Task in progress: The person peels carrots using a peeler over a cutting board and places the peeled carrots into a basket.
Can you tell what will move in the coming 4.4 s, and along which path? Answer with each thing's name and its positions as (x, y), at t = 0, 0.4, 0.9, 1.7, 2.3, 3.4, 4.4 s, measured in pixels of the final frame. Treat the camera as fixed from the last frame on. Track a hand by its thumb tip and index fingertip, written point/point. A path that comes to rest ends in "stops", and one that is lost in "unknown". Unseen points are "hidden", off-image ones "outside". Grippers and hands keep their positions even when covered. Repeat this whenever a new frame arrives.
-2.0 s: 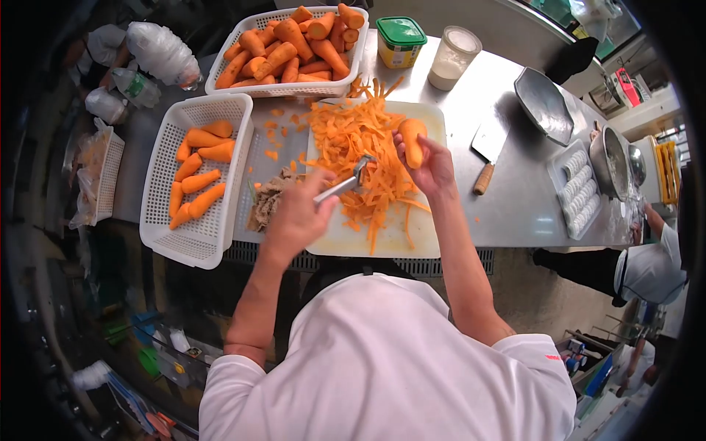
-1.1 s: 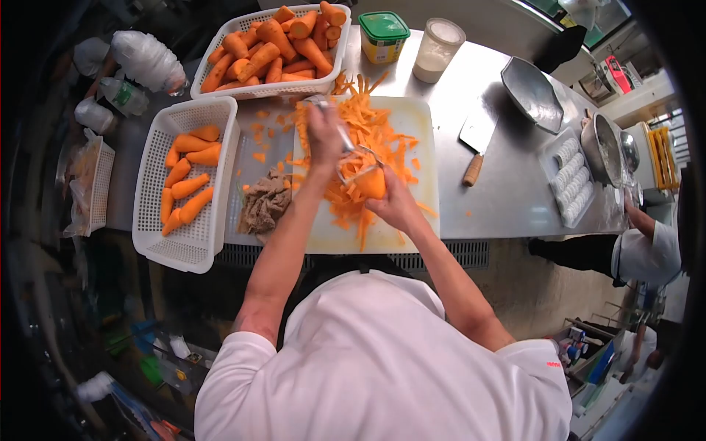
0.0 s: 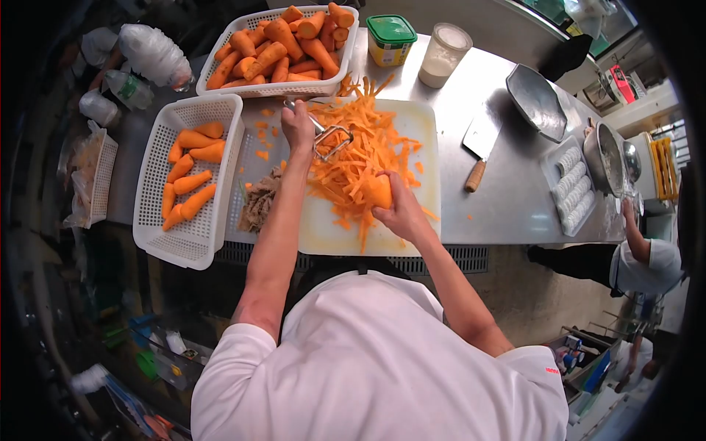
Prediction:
metal Y-shaped peeler: (319, 130) (360, 151) (362, 158) (336, 137) stops
left hand: (312, 97)/(317, 111) (338, 103)/(338, 116) (346, 107)/(346, 122) (322, 98)/(323, 111) (326, 102)/(327, 116) (325, 96)/(325, 109) (324, 99)/(322, 110)
right hand: (375, 202)/(382, 170) (374, 202)/(385, 170) (360, 204)/(363, 178) (377, 205)/(380, 175) (377, 198)/(383, 170) (374, 212)/(370, 187) (377, 203)/(377, 177)

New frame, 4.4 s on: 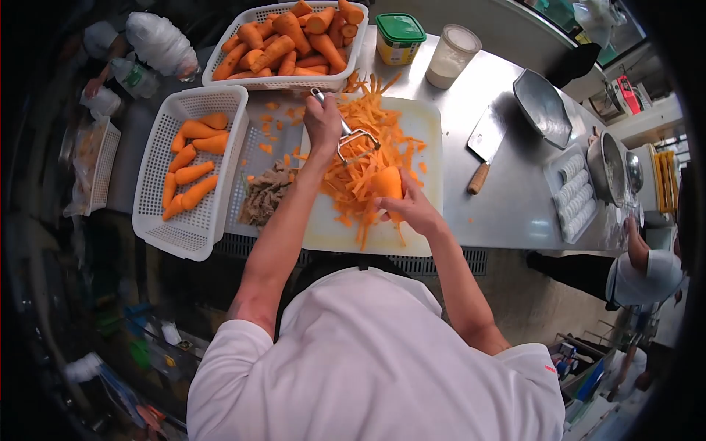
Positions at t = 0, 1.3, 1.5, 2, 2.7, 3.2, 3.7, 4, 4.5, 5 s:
metal Y-shaped peeler: (345, 131) (305, 184) (303, 190) (303, 214) (358, 122) (387, 125) (377, 110) (372, 180) (376, 157) (377, 127)
short carrot: (387, 185) (232, 151) (206, 169) stops
tapered carrot: (274, 53) (274, 53) (274, 53) (271, 59) (392, 117) (409, 128) (397, 135) (406, 136) (408, 129) (406, 135)
left hand: (331, 94)/(328, 105) (284, 165)/(288, 168) (281, 188)/(281, 191) (301, 230)/(294, 218) (362, 130)/(359, 105) (383, 144)/(385, 121) (379, 130)/(380, 109) (372, 193)/(374, 172) (376, 181)/(379, 162) (377, 148)/(377, 125)
right hand: (379, 201)/(381, 175) (231, 166)/(225, 139) (223, 132)/(220, 120) (287, 57)/(274, 42) (417, 84)/(388, 90) (436, 103)/(409, 103) (422, 102)/(395, 104) (431, 110)/(407, 110) (433, 113)/(406, 111) (433, 114)/(402, 113)

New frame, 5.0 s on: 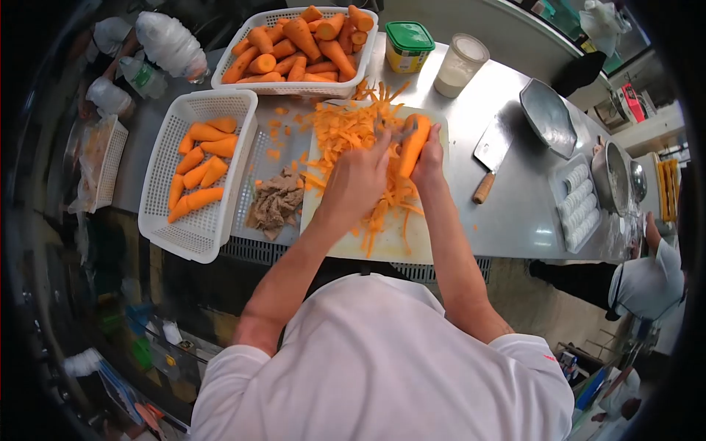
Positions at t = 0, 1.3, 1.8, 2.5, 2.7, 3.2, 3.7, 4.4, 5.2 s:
metal Y-shaped peeler: (387, 137) (388, 127) (391, 128) (384, 171) (393, 130) (394, 158) (390, 170) (387, 124) (395, 208)
left hand: (386, 158)/(387, 135) (391, 150)/(392, 130) (393, 151)/(392, 128) (385, 193)/(389, 173) (393, 157)/(394, 138) (392, 179)/(394, 159) (386, 196)/(391, 177) (386, 147)/(389, 129) (386, 210)/(391, 189)

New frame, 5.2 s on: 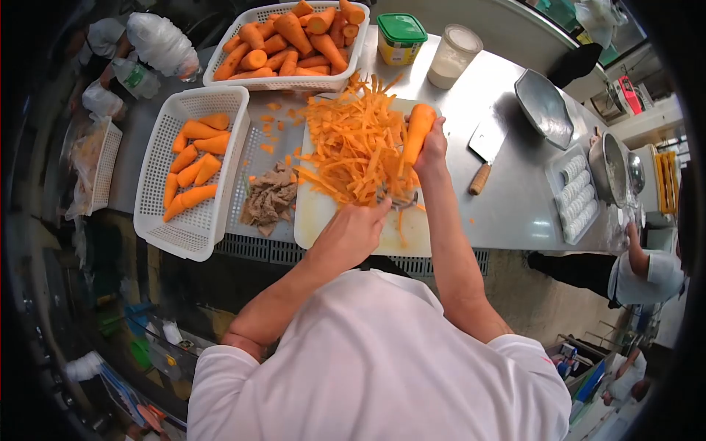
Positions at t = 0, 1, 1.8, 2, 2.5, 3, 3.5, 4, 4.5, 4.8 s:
metal Y-shaped peeler: (388, 201) (288, 146) (348, 127) (340, 124) (336, 119) (367, 144) (348, 128) (342, 124) (335, 121) (346, 129)
tapered carrot: (418, 133) (390, 160) (381, 177) (380, 179) (394, 180) (378, 178) (383, 179) (396, 186) (380, 182) (382, 176)
left hand: (379, 203)/(384, 181) (279, 108)/(281, 107) (332, 96)/(329, 106) (332, 95)/(326, 104) (326, 88)/(321, 97) (373, 113)/(359, 112) (352, 102)/(338, 104) (339, 92)/(328, 95) (333, 98)/(321, 98) (344, 100)/(331, 100)
right hand: (445, 118)/(414, 109) (385, 166)/(386, 142) (379, 196)/(389, 161) (382, 201)/(389, 170) (387, 189)/(392, 162) (371, 202)/(377, 171) (387, 199)/(394, 167) (389, 190)/(392, 161) (375, 204)/(382, 176) (378, 195)/(390, 166)

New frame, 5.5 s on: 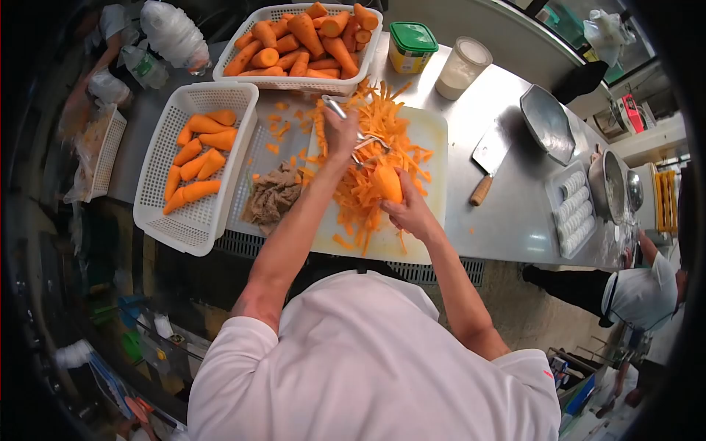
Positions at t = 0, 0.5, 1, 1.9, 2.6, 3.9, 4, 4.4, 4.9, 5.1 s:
metal Y-shaped peeler: (357, 135) (371, 146) (324, 132) (287, 212) (297, 197) (403, 126) (410, 118) (404, 121) (404, 120) (395, 183)
tapered carrot: (387, 184) (385, 180) (388, 180) (219, 163) (219, 163) hidden hidden hidden hidden hidden
long thick carrot: (340, 55) (340, 55) (340, 55) (326, 44) (383, 88) (420, 146) (412, 154) (415, 154) (410, 155) (425, 143)
left hand: (359, 114)/(346, 113) (372, 117)/(359, 118) (315, 107)/(306, 110) (271, 217)/(269, 214) (297, 213)/(297, 191) (398, 150)/(401, 127) (406, 143)/(410, 121) (400, 145)/(403, 120) (401, 143)/(403, 125) (388, 213)/(394, 189)
right hand: (380, 205)/(388, 175) (387, 200)/(395, 169) (384, 196)/(391, 167) (319, 53)/(330, 39) (406, 60)/(370, 69) (452, 127)/(420, 121) (448, 128)/(414, 120) (444, 129)/(413, 125) (440, 130)/(409, 124) (452, 129)/(425, 120)

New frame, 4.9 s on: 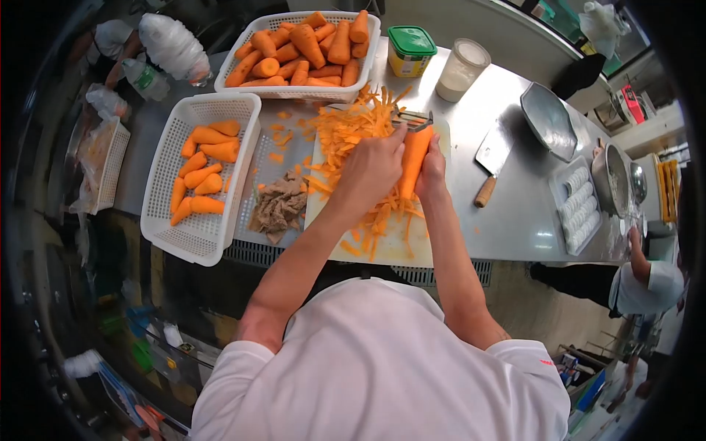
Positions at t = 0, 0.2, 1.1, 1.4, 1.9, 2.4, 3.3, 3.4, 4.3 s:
metal Y-shaped peeler: (406, 126) (399, 189) (401, 172) (403, 127) (405, 128) (409, 127) (403, 129) stops
long thick carrot: (414, 160) (428, 147) (422, 148) (416, 160) stops
left hand: (404, 149)/(405, 131) (394, 219)/(399, 195) (397, 199)/(403, 171) (399, 154)/(400, 127) (404, 154)/(407, 132) (407, 151)/(408, 129) (400, 157)/(402, 132) (400, 165)/(402, 143) (402, 159)/(402, 133)
right hand: (442, 134)/(411, 129) (454, 132)/(427, 124) (446, 134)/(417, 125) (441, 133)/(412, 129) (442, 131)/(412, 128) (445, 132)/(415, 127) (448, 133)/(416, 131) (447, 131)/(415, 126) (443, 130)/(412, 126)

